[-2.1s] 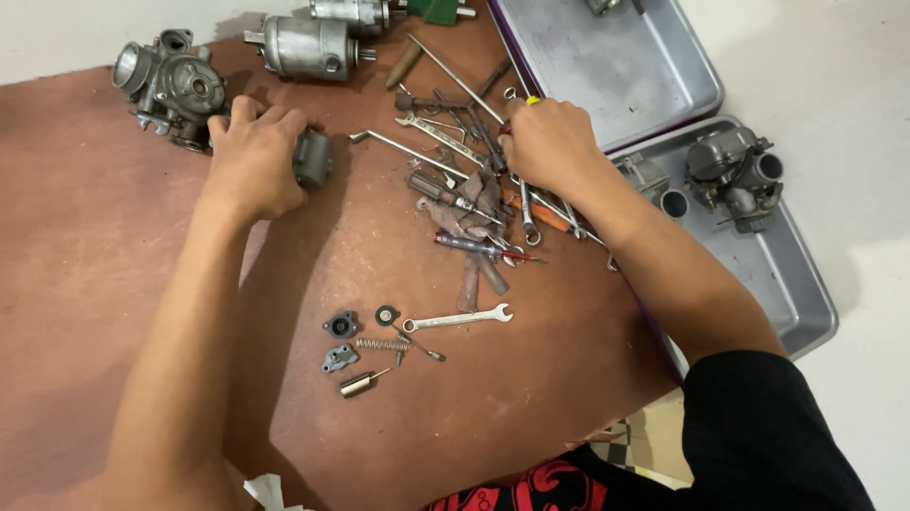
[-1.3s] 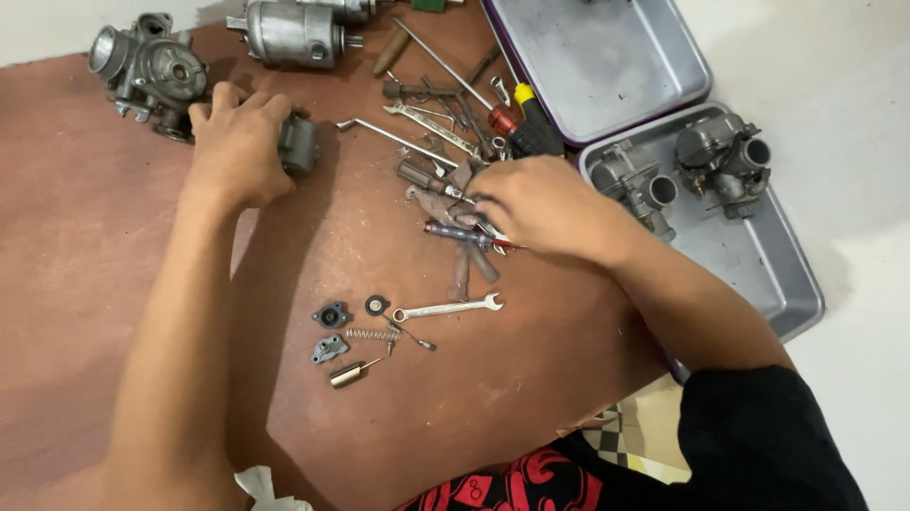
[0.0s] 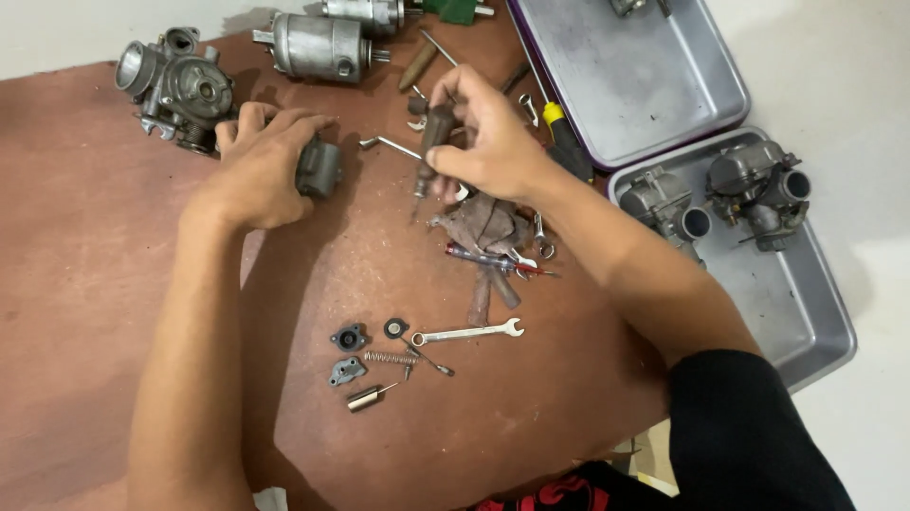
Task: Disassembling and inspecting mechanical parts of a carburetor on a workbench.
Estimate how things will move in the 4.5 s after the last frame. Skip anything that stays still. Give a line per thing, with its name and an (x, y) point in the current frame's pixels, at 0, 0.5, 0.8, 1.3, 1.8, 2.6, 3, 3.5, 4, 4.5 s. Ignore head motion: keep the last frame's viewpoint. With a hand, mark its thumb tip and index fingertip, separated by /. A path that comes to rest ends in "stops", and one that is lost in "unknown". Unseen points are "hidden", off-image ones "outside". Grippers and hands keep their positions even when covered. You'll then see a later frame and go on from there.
small grey carburetor body with float bowl: (313, 168) (316, 148) stops
dark brown-handled screwdriver: (431, 153) (391, 143) (390, 155) (393, 165) (386, 179) (378, 177) (377, 178) (379, 174) (378, 169) (369, 171)
left hand: (288, 207)/(325, 121) (304, 185)/(296, 97) (305, 186)/(300, 103) (305, 185)/(302, 108) (304, 186)/(310, 108) (314, 190)/(312, 113) (310, 186)/(311, 111) (308, 183)/(293, 108) stops
right hand: (436, 152)/(434, 106) (406, 138)/(406, 121) (404, 152)/(405, 134) (397, 162)/(384, 141) (385, 193)/(389, 172) (381, 186)/(389, 178) (387, 188)/(390, 180) (382, 187)/(386, 180) (379, 180)/(388, 172) (377, 174)/(377, 153)

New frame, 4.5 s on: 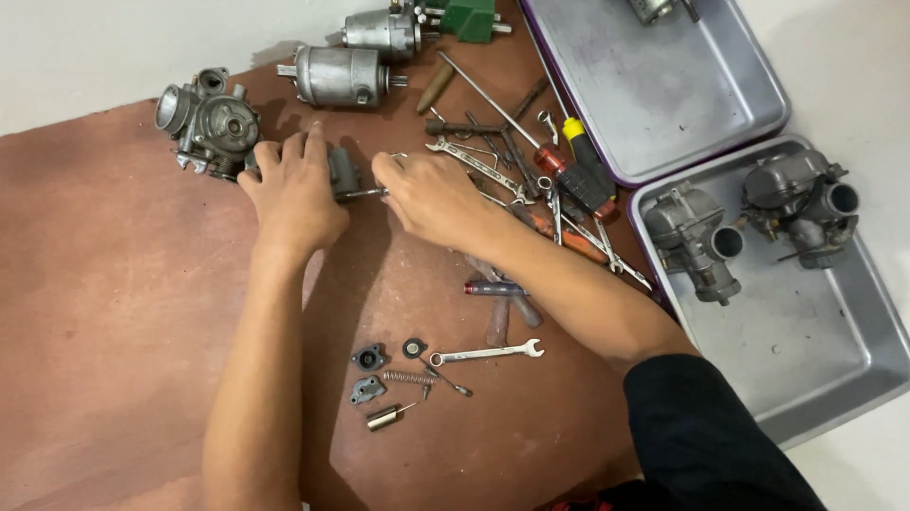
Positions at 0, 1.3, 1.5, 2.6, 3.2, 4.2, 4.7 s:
dark brown-handled screwdriver: (382, 192) (353, 215) stops
left hand: (319, 203)/(312, 133) (333, 236)/(315, 119) (333, 241)/(317, 119) (330, 243)/(320, 122) stops
right hand: (392, 194)/(391, 173) (348, 210)/(349, 204) stops

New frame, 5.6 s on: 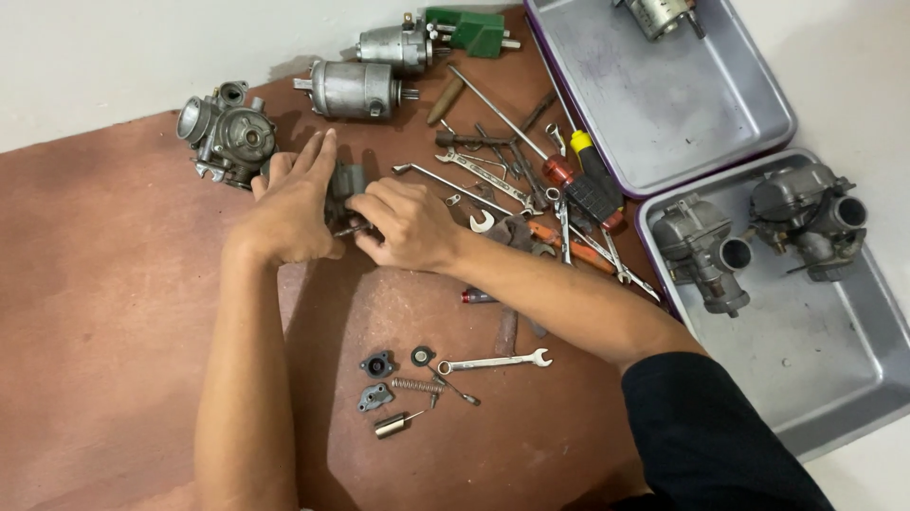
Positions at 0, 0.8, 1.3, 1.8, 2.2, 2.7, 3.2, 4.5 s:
dark brown-handled screwdriver: (357, 229) (362, 232) (365, 232) (363, 231) (362, 231) (363, 230) (364, 231) (441, 321)
right hand: (356, 216)/(354, 205) (357, 220)/(366, 218) (358, 218)/(361, 214) (359, 219)/(365, 216) (356, 221)/(354, 207) (360, 216)/(361, 211) (360, 217)/(363, 213) (442, 320)/(441, 313)

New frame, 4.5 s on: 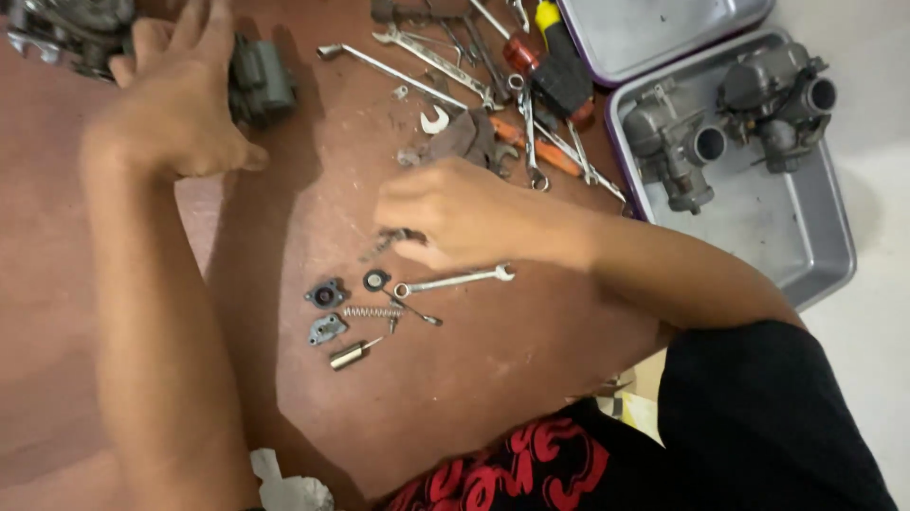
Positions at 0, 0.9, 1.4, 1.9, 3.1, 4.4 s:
small grey carburetor body with float bowl: (253, 82) (253, 79) (242, 91) (241, 104) (251, 105) (261, 101)
dark brown-handled screwdriver: (400, 237) (423, 199) (368, 78) (344, 100) (349, 102) (336, 101)
left hand: (245, 173)/outside (246, 167)/outside (242, 156)/(242, 27) (237, 162)/(252, 27) (276, 160)/(262, 41) (277, 159)/(260, 93)
right hand: (401, 236)/(399, 228) (432, 206)/(398, 186) (378, 100)/(341, 59) (350, 112)/(323, 95) (341, 87)/(325, 96) (325, 90)/(317, 107)

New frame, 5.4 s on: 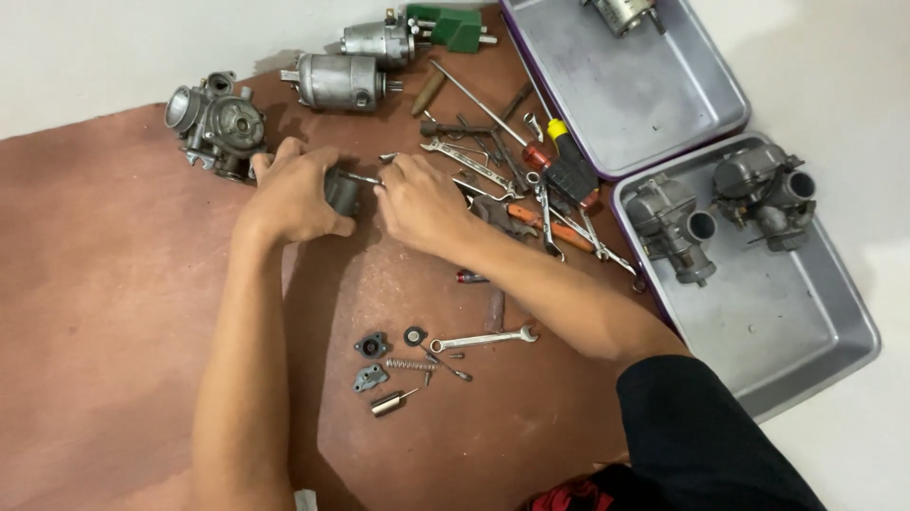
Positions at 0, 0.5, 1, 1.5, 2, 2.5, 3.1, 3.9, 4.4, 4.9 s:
dark brown-handled screwdriver: (380, 182) (372, 175) (361, 148) (355, 145) (352, 143) (344, 148) (347, 158) (347, 150) (352, 161) (355, 144)
left hand: (347, 235)/(335, 189) (360, 231)/(335, 151) (353, 232)/(328, 136) (348, 228)/(325, 132) (348, 230)/(323, 133) (346, 230)/(320, 130) (348, 235)/(319, 131) (348, 235)/(323, 135) (348, 235)/(321, 133) (345, 234)/(331, 134)
right hand: (382, 188)/(393, 182) (378, 178)/(383, 164) (352, 172)/(351, 175) (344, 168)/(353, 175) (344, 164)/(353, 174) (338, 165)/(357, 185) (343, 173)/(366, 200) (344, 165)/(366, 197) (353, 174)/(361, 194) (351, 162)/(357, 181)

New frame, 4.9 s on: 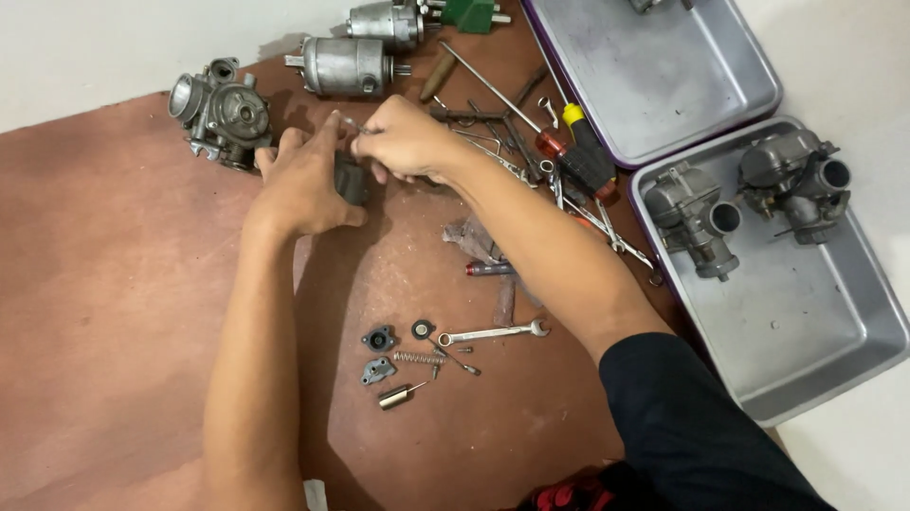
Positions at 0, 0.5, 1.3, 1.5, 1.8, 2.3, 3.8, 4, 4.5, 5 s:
small grey carburetor body with float bowl: (348, 180) (348, 180) (350, 188) (351, 186) (347, 184) (347, 189) (327, 217) (330, 225) (343, 227) (347, 228)
dark brown-handled screwdriver: (363, 132) (363, 135) (440, 298) (469, 336) (475, 323) (431, 219) (368, 260) (375, 266) (387, 240) (418, 211)
left hand: (355, 225)/(338, 122) (356, 224)/(328, 120) (361, 226)/(336, 122) (361, 227)/(339, 122) (359, 227)/(334, 120) (365, 244)/(328, 104) (280, 159)/(266, 126) (299, 164)/(290, 138) (340, 175)/(337, 177) (352, 190)/(353, 211)
right hand: (358, 151)/(365, 170) (357, 158)/(362, 171) (448, 317)/(457, 309) (484, 345)/(491, 338) (483, 347)/(492, 338) (368, 175)/(376, 182) (356, 232)/(357, 231) (364, 240)/(370, 238) (406, 224)/(386, 211) (417, 218)/(396, 200)

